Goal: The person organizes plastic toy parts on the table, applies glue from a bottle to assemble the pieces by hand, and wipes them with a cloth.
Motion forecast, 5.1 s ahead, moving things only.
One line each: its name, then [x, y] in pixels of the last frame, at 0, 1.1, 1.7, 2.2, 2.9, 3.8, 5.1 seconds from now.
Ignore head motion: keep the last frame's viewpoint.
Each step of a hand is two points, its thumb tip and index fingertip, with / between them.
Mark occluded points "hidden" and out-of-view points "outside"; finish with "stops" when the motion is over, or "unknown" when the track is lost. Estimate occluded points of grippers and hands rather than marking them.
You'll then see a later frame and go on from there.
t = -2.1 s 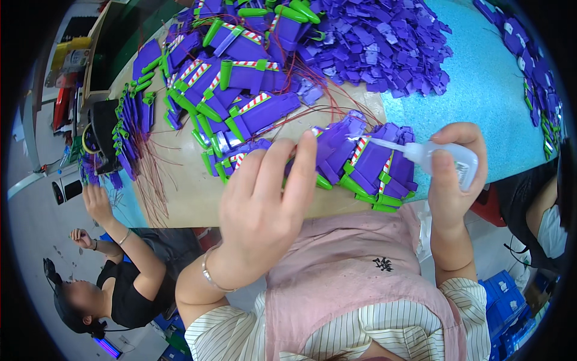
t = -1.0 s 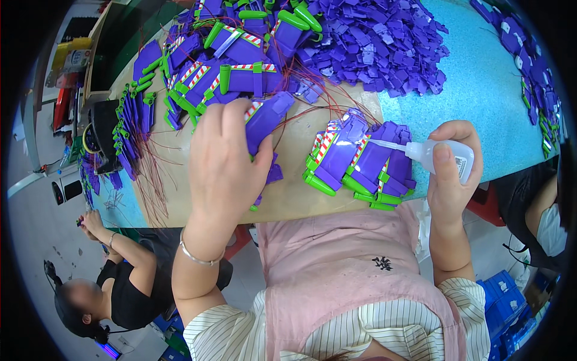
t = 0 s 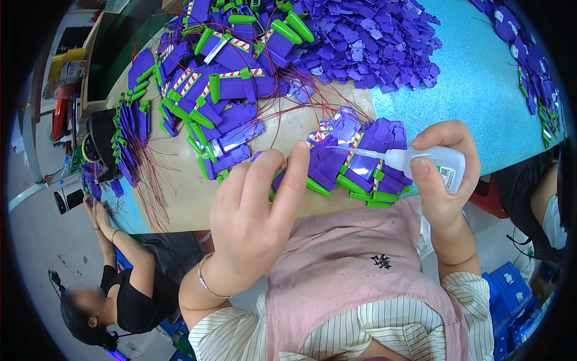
white glue bottle: [430, 165] [436, 155] [425, 170] [433, 166] [404, 134] [390, 134] [400, 129]
purple and green toy wing: [307, 162] [340, 170] stops
purple and green toy wing: hidden [269, 167] [301, 171] [305, 167] [298, 140] [298, 140] hidden
purple and green toy wing: hidden hidden hidden hidden [244, 183] [279, 152] [300, 150]
purple and green toy wing: [242, 87] [242, 87] [242, 87] [242, 87] [242, 87] [242, 87] [253, 148]
left hand: [285, 185]/[297, 146] [274, 185]/[251, 154] [294, 188]/[291, 150] [283, 189]/[294, 151] [247, 197]/[235, 169] [281, 167]/[273, 134] [251, 179]/[245, 143]
right hand: [400, 162]/[416, 144] [420, 144]/[429, 132] [398, 170]/[411, 151] [404, 165]/[418, 143] [380, 125]/[390, 113] [359, 135]/[374, 115] [374, 120]/[385, 107]

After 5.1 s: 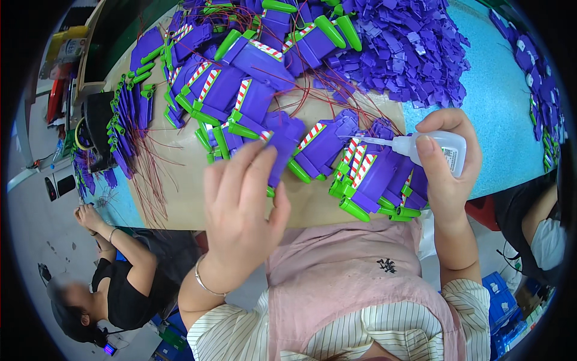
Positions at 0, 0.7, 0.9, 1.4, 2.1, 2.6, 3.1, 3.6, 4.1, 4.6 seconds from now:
white glue bottle: [435, 151] [419, 162] [416, 160] [424, 157] [435, 155] [418, 172] [429, 165] [455, 158] [453, 160] [441, 166]
purple and green toy wing: [279, 152] [300, 160] [300, 160] [304, 159] [328, 157] [328, 157] [328, 157] hidden hidden hidden
purple and green toy wing: [252, 106] [252, 106] [252, 106] [252, 106] [248, 136] [298, 164] [303, 163] [339, 147] [334, 158] [334, 158]
purple and green toy wing: [255, 61] [255, 61] [255, 61] [255, 61] [255, 61] [255, 61] [255, 61] [255, 61] [271, 97] [300, 161]
left hand: [269, 183]/[269, 145] [279, 191]/[292, 152] [280, 192]/[292, 153] [283, 191]/[298, 156] [253, 152]/[237, 120] [288, 186]/[286, 147] [279, 185]/[294, 148] [323, 171]/[322, 138] [259, 121]/[261, 100] [291, 182]/[306, 145]
right hand: [411, 138]/[422, 126] [390, 158]/[404, 139] [384, 160]/[398, 140] [393, 153]/[409, 132] [412, 146]/[424, 130] [390, 168]/[405, 147] [394, 164]/[412, 142] [438, 146]/[448, 130] [439, 148]/[446, 135] [419, 158]/[430, 141]

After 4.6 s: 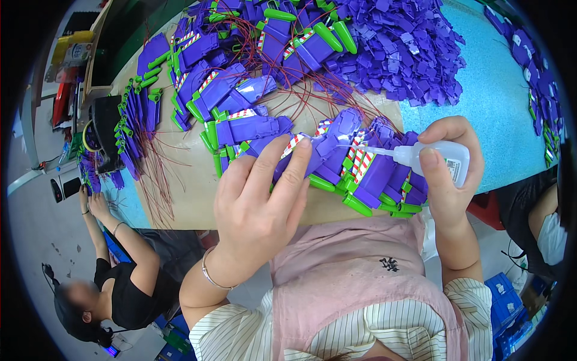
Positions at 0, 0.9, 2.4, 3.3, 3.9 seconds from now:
white glue bottle: [436, 160] [435, 164] [431, 176] [457, 164] [456, 166]
purple and green toy wing: [302, 159] [308, 160] [343, 161] hidden hidden
purple and green toy wing: [243, 129] [243, 129] [310, 166] [346, 169] [346, 169]
purple and green toy wing: [263, 146] [263, 146] [263, 146] [263, 146] [303, 169]
left hand: [294, 181]/[307, 144] [290, 185]/[310, 151] [301, 188]/[305, 151] [300, 179]/[290, 153] [287, 197]/[287, 152]
right hand: [415, 153]/[425, 136] [406, 160]/[422, 139] [401, 174]/[415, 158] [445, 155]/[452, 141] [439, 155]/[449, 143]

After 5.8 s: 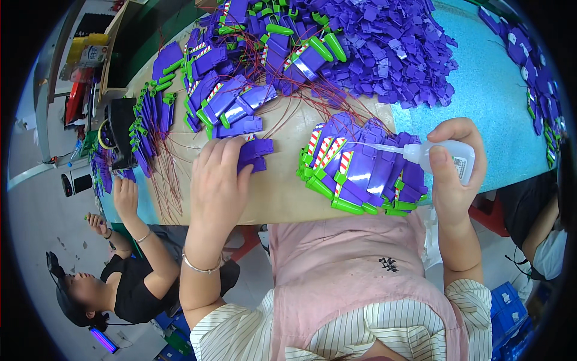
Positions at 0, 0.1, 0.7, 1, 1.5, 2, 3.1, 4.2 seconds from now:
white glue bottle: [442, 157] [441, 157] [399, 152] [400, 149] [399, 146] [460, 121] [476, 126] [476, 126]
crumpled white cloth: hidden hidden hidden hidden hidden hidden outside [362, 31]
purple and green toy wing: [245, 152] [246, 155] [292, 159] [293, 159] [296, 155] [296, 158] [367, 79] [374, 105]
left hand: [244, 166]/[240, 141] [242, 168]/[237, 144] [290, 175]/[283, 139] [292, 176]/[282, 140] [286, 175]/[285, 137] [296, 178]/[281, 141] [307, 47]/[298, 17] [344, 116]/[350, 84]
right hand: [426, 146]/[435, 136] [425, 146]/[434, 136] [373, 150]/[385, 135] [372, 151]/[387, 134] [371, 150]/[385, 126] [453, 119]/[460, 105] [351, 101]/[340, 73] [361, 130]/[346, 90]

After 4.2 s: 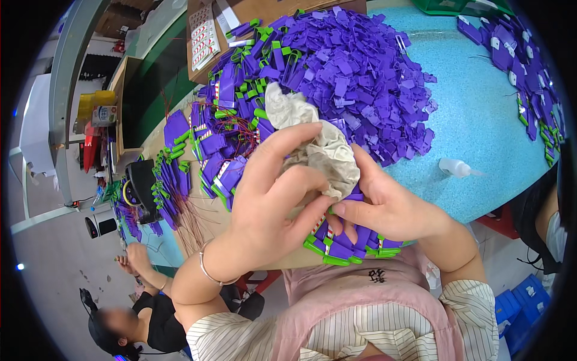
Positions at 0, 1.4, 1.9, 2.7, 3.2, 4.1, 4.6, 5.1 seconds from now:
crumpled white cloth: [316, 149] [317, 183] [182, 9] hidden hidden hidden hidden hidden
purple and green toy wing: [347, 180] [341, 205] [334, 181] [333, 171] [334, 172] [332, 176] stops
left hand: [320, 198]/[317, 182] [336, 191]/[327, 146] outside [340, 199]/[338, 165] [345, 197]/[338, 165] [343, 200]/[335, 168] [340, 197]/[334, 171] [339, 186]/[338, 169]
right hand: [335, 207]/[324, 168] [335, 238]/[316, 168] [340, 223]/[311, 171] [331, 204]/[332, 126] [334, 212]/[330, 132] [332, 215]/[324, 136] [327, 220]/[322, 138] [329, 218]/[321, 144]

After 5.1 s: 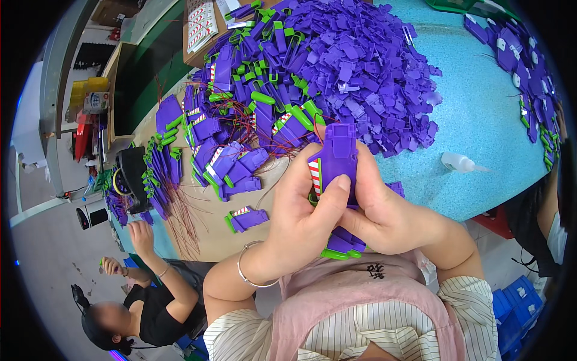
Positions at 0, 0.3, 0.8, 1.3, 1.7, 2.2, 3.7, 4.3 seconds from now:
white glue bottle: [458, 162] [458, 162] [458, 162] [458, 162] [458, 162] [460, 157] [356, 221] [357, 221]
purple and green toy wing: [336, 168] [338, 169] [337, 169] [273, 165] [299, 202] [309, 212] stops
purple and green toy wing: [247, 218] [247, 218] [247, 218] [247, 218] [247, 218] [247, 218] [293, 212] [293, 213]
left hand: [344, 177]/[343, 158] [342, 179]/[341, 164] [344, 180]/[343, 169] [273, 148]/[284, 140] [300, 191]/[293, 168] [293, 198]/[280, 172] [292, 226]/[280, 201] [284, 223]/[285, 203]
right hand: [331, 211]/[325, 131] [331, 211]/[327, 132] [330, 213]/[323, 135] [329, 226]/[323, 128] [502, 198]/[527, 197] [456, 148]/[473, 130] [355, 212]/[366, 195] [356, 210]/[370, 190]

